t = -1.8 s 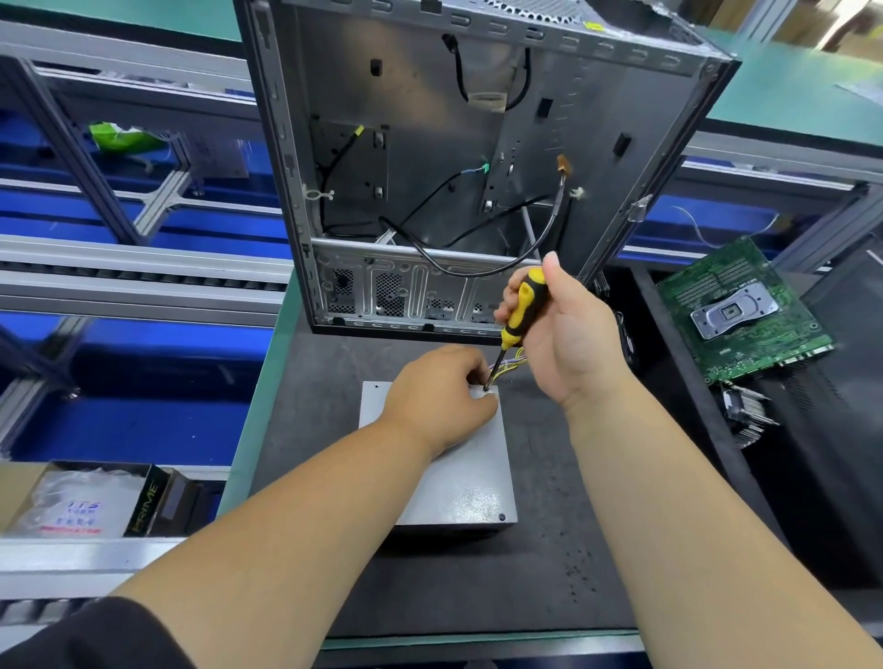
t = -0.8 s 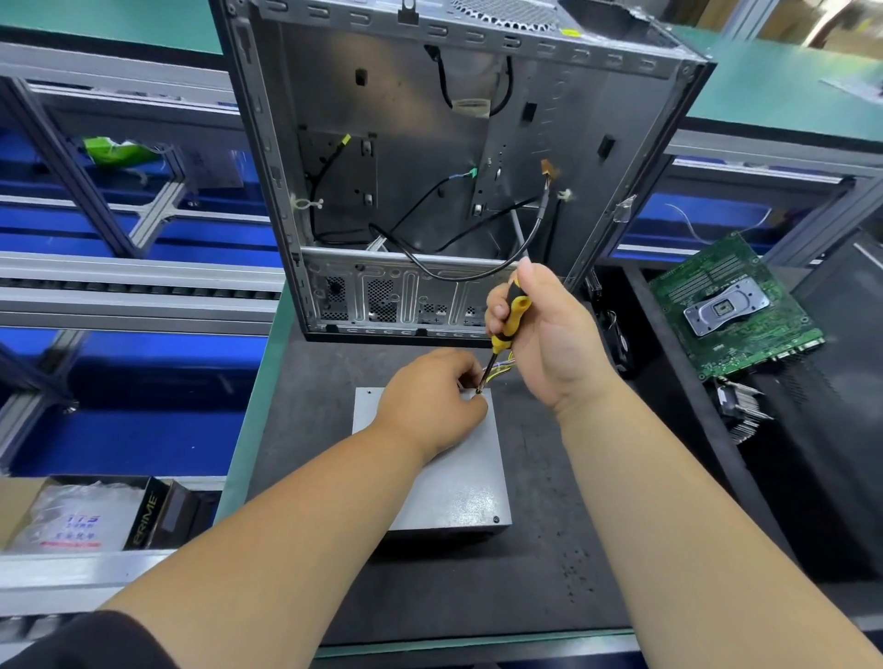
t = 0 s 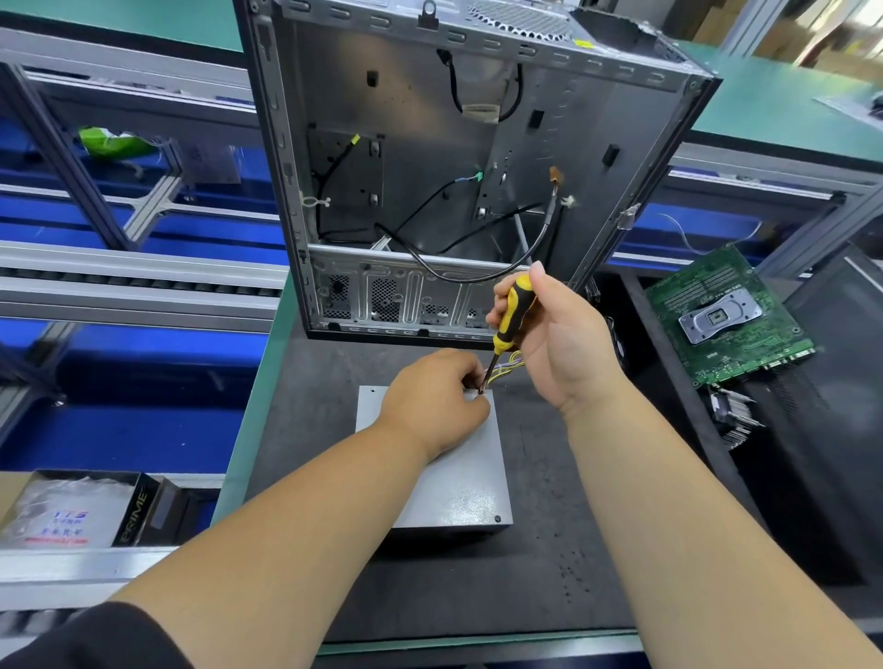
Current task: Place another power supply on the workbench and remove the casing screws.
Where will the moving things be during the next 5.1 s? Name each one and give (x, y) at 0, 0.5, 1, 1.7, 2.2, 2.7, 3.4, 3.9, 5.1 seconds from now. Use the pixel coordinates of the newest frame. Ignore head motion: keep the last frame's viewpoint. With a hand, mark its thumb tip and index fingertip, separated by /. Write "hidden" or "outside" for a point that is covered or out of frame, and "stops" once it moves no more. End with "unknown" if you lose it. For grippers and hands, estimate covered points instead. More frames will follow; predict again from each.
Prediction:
yellow and black screwdriver: (508, 328) (506, 334) (515, 331) (653, 351) (837, 426) outside (785, 463) (656, 489) (552, 490)
small casing screw: (480, 392) (476, 389) (479, 388) (550, 375) hidden hidden hidden hidden hidden
left hand: (479, 395)/(478, 389) (479, 389)/(476, 387) (485, 384)/(476, 385) (544, 382)/(548, 384) (691, 496)/(687, 501) (732, 504)/(763, 509) (598, 489)/(618, 483) (506, 523)/(528, 495) (504, 533)/(507, 521)
right hand: (528, 271)/(495, 296) (520, 278)/(508, 298) (515, 309)/(515, 295) (682, 326)/(688, 321) (881, 405)/outside outside (817, 440)/(819, 434) (670, 450)/(676, 444) (547, 459)/(545, 448)

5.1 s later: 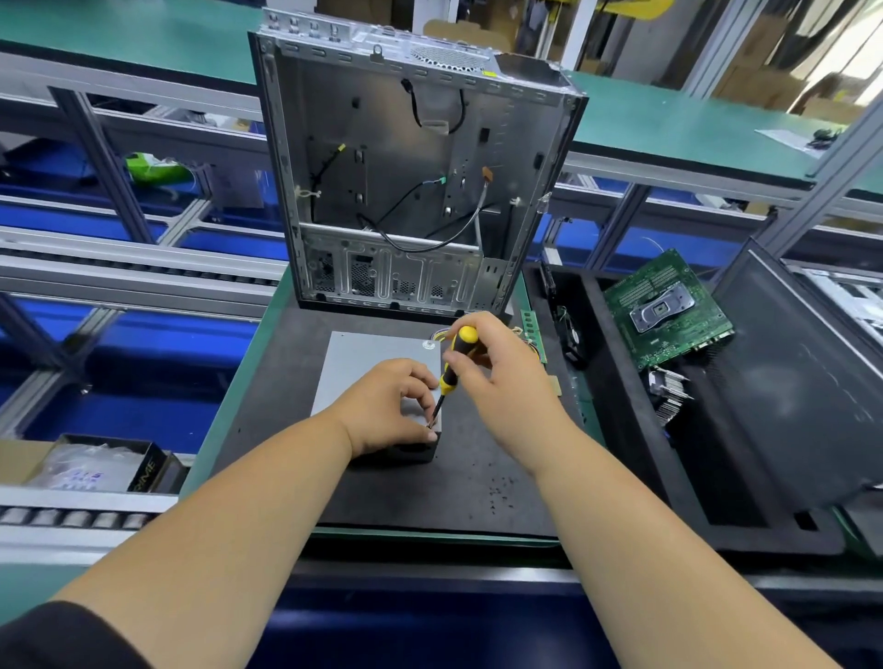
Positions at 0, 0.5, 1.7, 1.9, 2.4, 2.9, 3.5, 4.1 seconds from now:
right hand: (449, 353)/(446, 344) (446, 326)/(436, 348) (468, 301)/(446, 346) (447, 320)/(447, 342) (437, 320)/(429, 346) (464, 301)/(424, 353) (460, 297)/(430, 351) (459, 306)/(416, 336)

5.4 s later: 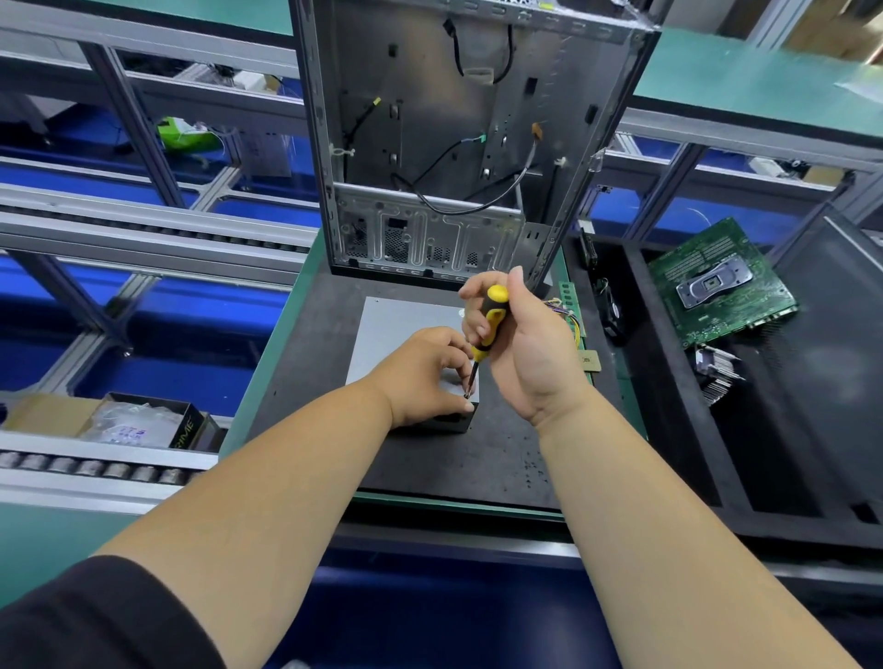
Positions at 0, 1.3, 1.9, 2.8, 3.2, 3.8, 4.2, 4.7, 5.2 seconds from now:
right hand: (509, 266)/(464, 298) (501, 264)/(455, 304) (512, 264)/(476, 299) (476, 284)/(483, 299) (504, 289)/(486, 302) (497, 281)/(468, 289) (484, 289)/(468, 307) (499, 280)/(491, 305) (507, 266)/(481, 304)

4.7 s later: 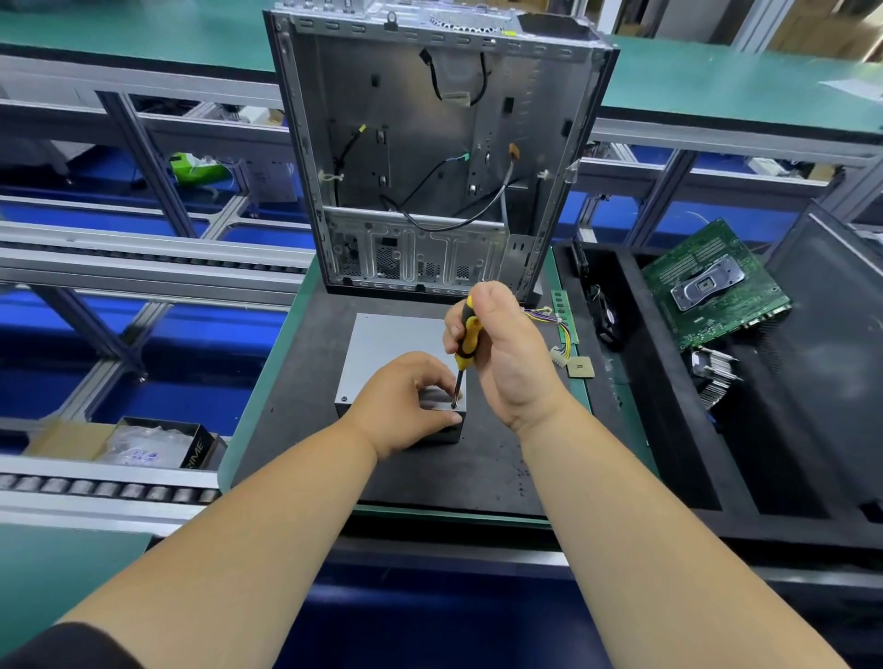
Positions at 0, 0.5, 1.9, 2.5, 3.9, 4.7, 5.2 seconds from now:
yellow and black screwdriver: (466, 348) (465, 348) (465, 343) (542, 319) (610, 307) (367, 340) (352, 350)
small casing screw: (454, 406) (453, 403) (455, 402) (476, 365) hidden hidden hidden
left hand: (459, 418)/(458, 396) (455, 410)/(454, 402) (456, 409)/(458, 400) (476, 372)/(479, 370) (512, 355)/(523, 340) (352, 405)/(345, 388) (348, 410)/(343, 390)
right hand: (471, 291)/(467, 315) (478, 276)/(456, 314) (454, 340)/(448, 299) (540, 306)/(559, 276) (615, 298)/(641, 293) (361, 320)/(376, 318) (349, 328)/(362, 327)

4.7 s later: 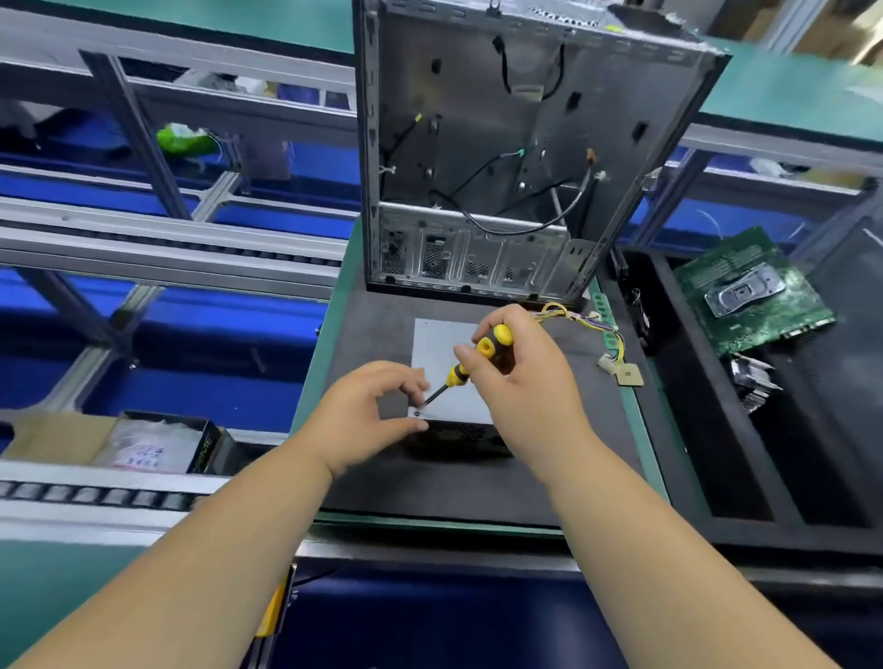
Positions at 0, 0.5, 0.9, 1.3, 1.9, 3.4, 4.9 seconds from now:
yellow and black screwdriver: (466, 367) (450, 377) (440, 378) (433, 374) (420, 369) stops
right hand: (459, 345)/(477, 345) (446, 352)/(463, 354) (435, 354)/(453, 354) (422, 370)/(428, 339) (406, 355)/(429, 347) (394, 334)/(430, 347) (413, 335)/(422, 332)

